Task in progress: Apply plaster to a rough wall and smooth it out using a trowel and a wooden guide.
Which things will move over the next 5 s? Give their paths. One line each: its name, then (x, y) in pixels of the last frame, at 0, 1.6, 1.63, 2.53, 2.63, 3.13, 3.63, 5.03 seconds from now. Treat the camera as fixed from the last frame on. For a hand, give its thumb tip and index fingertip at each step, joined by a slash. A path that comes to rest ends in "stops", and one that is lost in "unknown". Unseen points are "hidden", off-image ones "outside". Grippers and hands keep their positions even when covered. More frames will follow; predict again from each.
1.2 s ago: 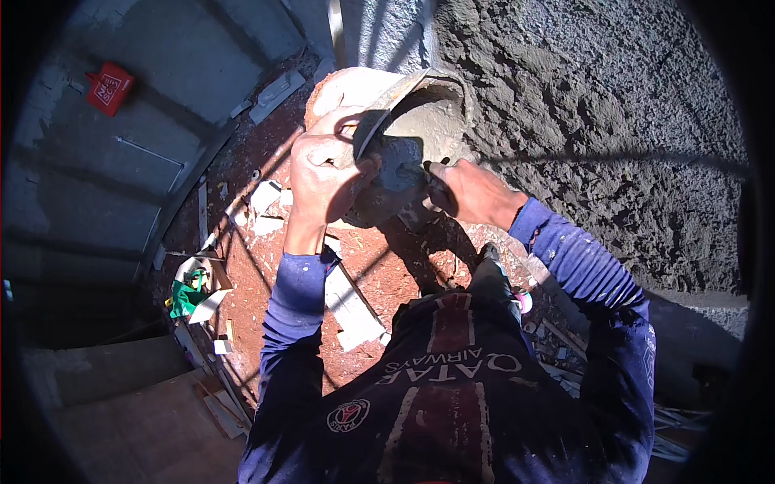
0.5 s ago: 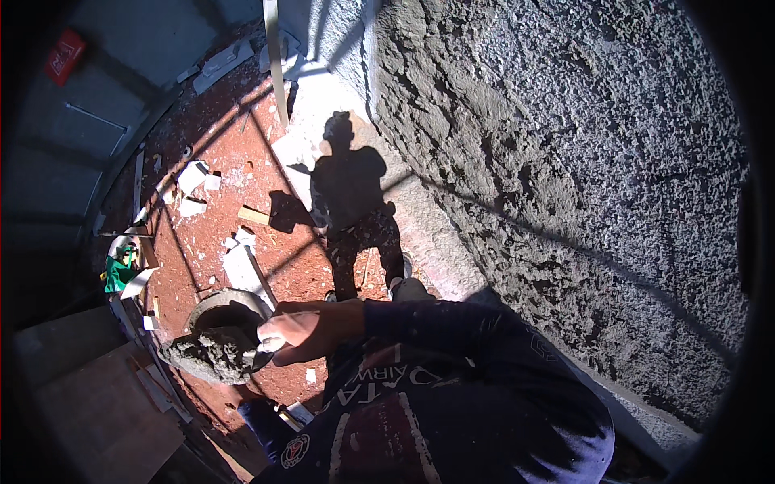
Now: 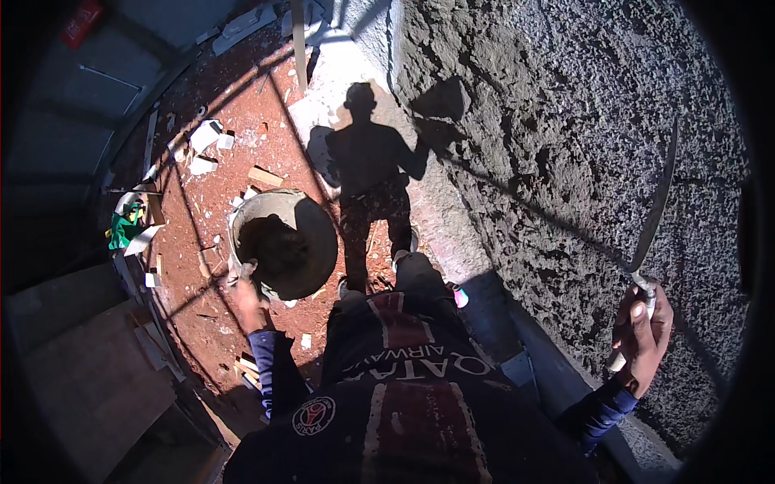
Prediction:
mortar-stained plastic bucket: (283, 244) (230, 341) (239, 351) (322, 307) (271, 315) (241, 368) (306, 276) (367, 41)
pointed metal trowel: (651, 230) (258, 402) (279, 374) (334, 292) (275, 322) (242, 356) (331, 265) (351, 78)
left hand: (252, 259)/(248, 253) (204, 354)/(197, 343) (208, 356)/(201, 345) (274, 313)/(265, 276) (211, 326)/(197, 284) (173, 377)/(138, 339) (217, 289)/(193, 248) (340, 13)/(353, 6)
right hand: (634, 296)/(631, 281) (334, 387)/(329, 375) (359, 372)/(357, 363) (361, 327)/(374, 319) (304, 363)/(315, 351) (309, 386)/(316, 375) (338, 322)/(349, 307) (304, 133)/(299, 128)

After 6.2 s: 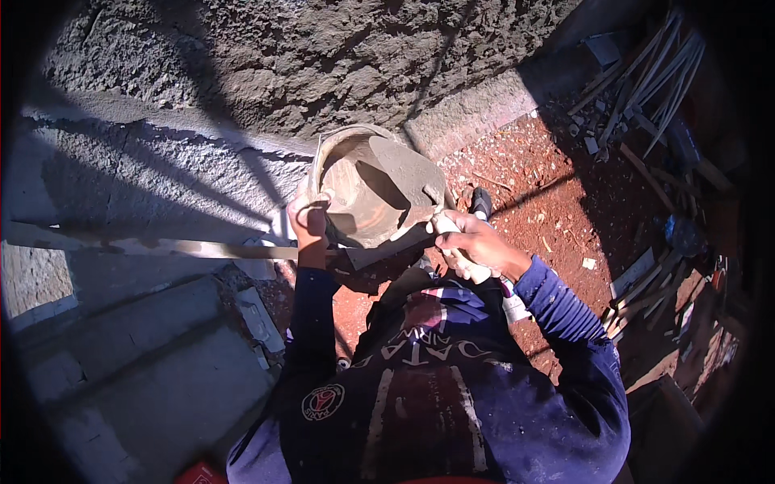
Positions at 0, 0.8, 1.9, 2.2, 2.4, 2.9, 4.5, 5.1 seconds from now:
mortar-stained plastic bucket: (363, 188) (404, 133) (410, 168) (528, 204) (607, 285) (609, 324) stops
pointed metal trowel: (412, 179) (375, 180) (453, 152) (594, 326) (598, 357) (565, 235) (471, 200) (581, 101)
long straightedge screed guide: (163, 247) (163, 247) (163, 247) (163, 247) (163, 247) (163, 247) (266, 264) (502, 129)
left hand: (325, 195)/(324, 183) (371, 148)/(364, 142) (395, 169)/(393, 173) (511, 210)/(508, 205) (547, 321)/(555, 316) (371, 217)/(367, 210) (122, 355)/(131, 323) (368, 195)/(356, 190)
right hand: (436, 243)/(431, 234) (391, 235)/(384, 229) (473, 213)/(475, 190) (565, 336)/(573, 339) (562, 354)/(566, 361) (568, 276)/(572, 270) (449, 212)/(451, 226) (562, 97)/(559, 102)

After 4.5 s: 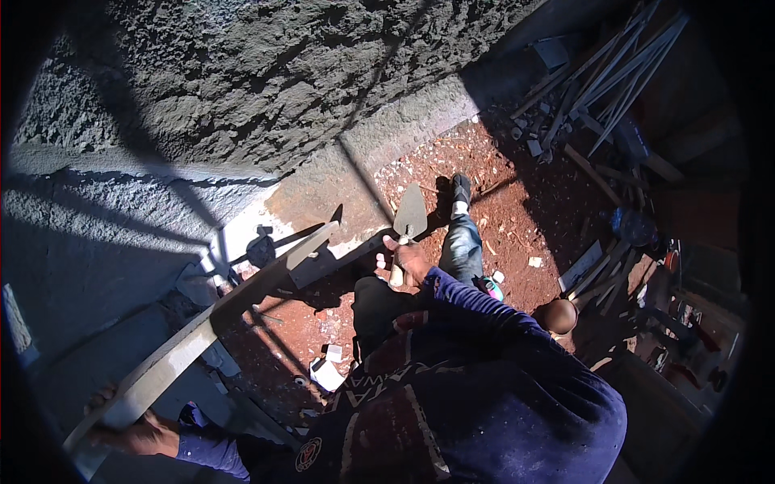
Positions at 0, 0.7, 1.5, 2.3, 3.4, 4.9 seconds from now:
pointed metal trowel: (411, 218) (531, 103) (491, 76) hidden hidden hidden
long straightedge screed guide: (200, 333) (444, 136) (431, 97) (375, 124) (368, 125) (394, 106)
left hand: (96, 434)/(93, 399) (300, 217)/(288, 211) (324, 153)/(328, 158) (324, 145)/(329, 142) (314, 154)/(317, 150) (291, 161)/(298, 151)
right hand: (387, 233)/(390, 246) (509, 99)/(506, 104) (483, 66)/(483, 67) (504, 78)/(509, 74) (483, 70)/(491, 66) (508, 62)/(499, 62)

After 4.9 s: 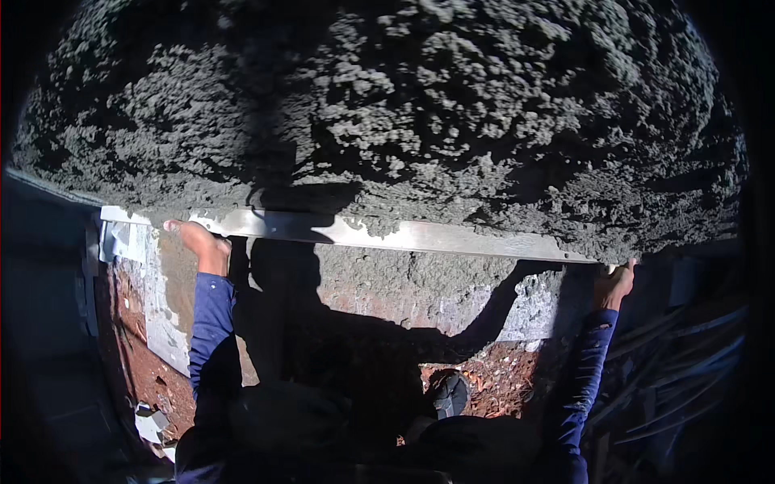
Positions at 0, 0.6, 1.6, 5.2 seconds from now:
pointed metal trowel: hidden (611, 254) (645, 244) hidden
long straightedge screed guide: (394, 236) (480, 238) (500, 208) hidden
left hand: (175, 224)/(201, 211) (134, 245)/(156, 235) (81, 254)/(105, 242) unknown
right hand: (631, 256)/(619, 248) (631, 238)/(622, 237) (640, 220)/(625, 220) unknown

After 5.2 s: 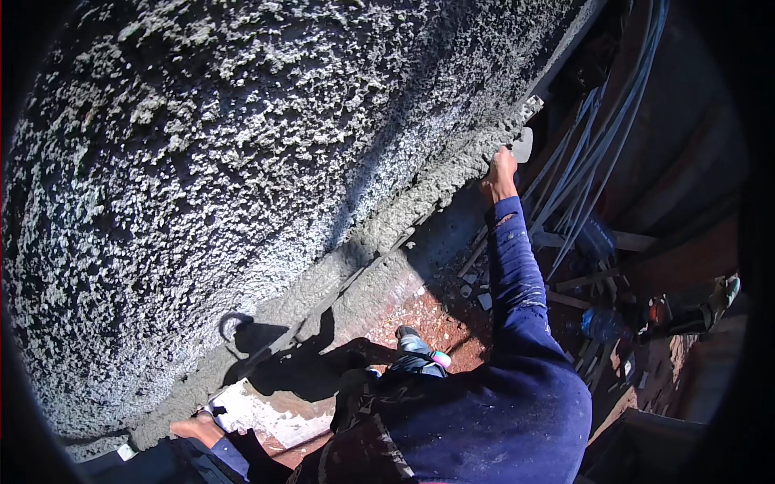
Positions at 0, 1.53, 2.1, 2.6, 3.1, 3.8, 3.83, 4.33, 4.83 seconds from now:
pointed metal trowel: (521, 146) (311, 379) (383, 356) (425, 328) (353, 359) (285, 461) (291, 445) (313, 365) (302, 387)
long straightedge screed guide: (351, 266) outside outside outside outside hidden hidden hidden hidden
right hand: (492, 140)/(486, 143) (296, 402)/(294, 396) (377, 365)/(377, 370) (435, 341)/(442, 347) (381, 367)/(380, 365) (314, 456)/(300, 451) (317, 441)/(303, 437) (330, 361)/(321, 357) (316, 371)/(308, 372)

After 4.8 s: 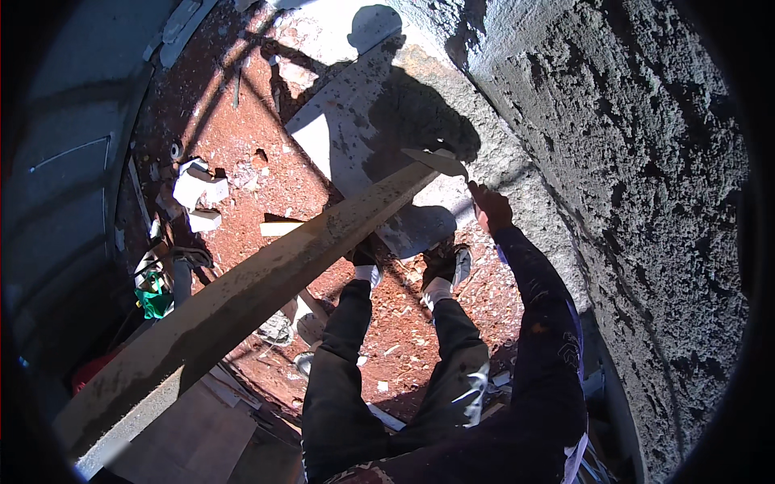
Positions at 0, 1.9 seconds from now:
pointed metal trowel: (440, 162) (520, 402)
right hand: (478, 199)/(475, 184) (459, 421)/(465, 420)

